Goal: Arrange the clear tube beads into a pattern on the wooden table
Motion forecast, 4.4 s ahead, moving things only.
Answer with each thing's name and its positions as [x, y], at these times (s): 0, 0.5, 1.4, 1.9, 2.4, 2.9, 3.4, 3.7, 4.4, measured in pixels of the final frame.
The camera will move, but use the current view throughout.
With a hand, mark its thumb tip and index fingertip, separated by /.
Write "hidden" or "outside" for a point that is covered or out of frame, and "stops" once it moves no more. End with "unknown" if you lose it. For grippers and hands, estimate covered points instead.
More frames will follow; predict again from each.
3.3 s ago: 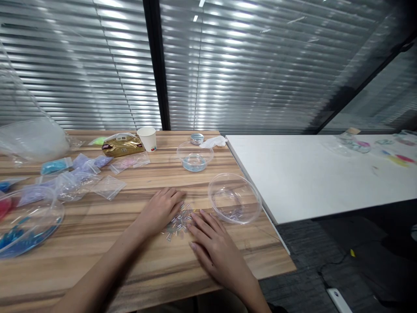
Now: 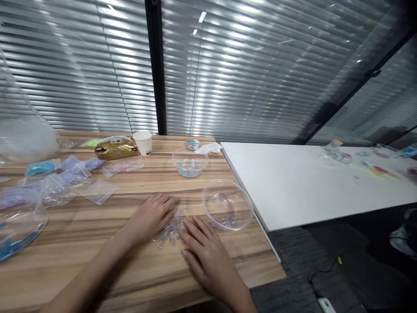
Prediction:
right hand: [186, 251]/[177, 235] [186, 252]/[177, 235] [187, 251]/[177, 237] [187, 252]/[177, 236] [191, 248]/[183, 244] [200, 239]/[188, 237] [201, 236]/[191, 238] [200, 235]/[191, 237] [196, 237]/[186, 239]

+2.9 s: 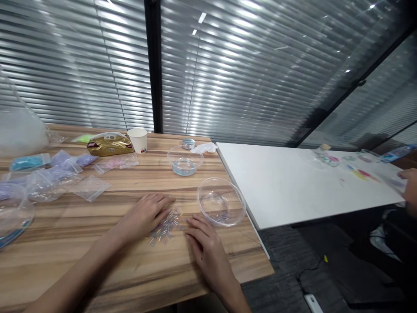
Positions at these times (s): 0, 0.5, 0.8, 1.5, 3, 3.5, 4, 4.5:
right hand: [193, 236]/[181, 234] [194, 234]/[184, 236] [193, 232]/[183, 235] [188, 234]/[178, 237] [184, 244]/[174, 247] [184, 243]/[173, 245] [182, 242]/[175, 245] [185, 242]/[179, 244]

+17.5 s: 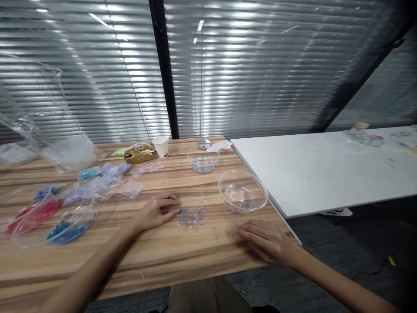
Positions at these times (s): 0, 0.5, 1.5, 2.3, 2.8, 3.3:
left hand: [178, 209]/[182, 208] [177, 207]/[181, 209] [203, 149]/[201, 154] [184, 201]/[186, 203] [186, 222]/[187, 221] [185, 219]/[190, 215]
right hand: [250, 240]/[237, 235] [251, 238]/[237, 234] [274, 216]/[264, 205] [273, 221]/[263, 210] [202, 230]/[196, 232] [194, 230]/[192, 230]

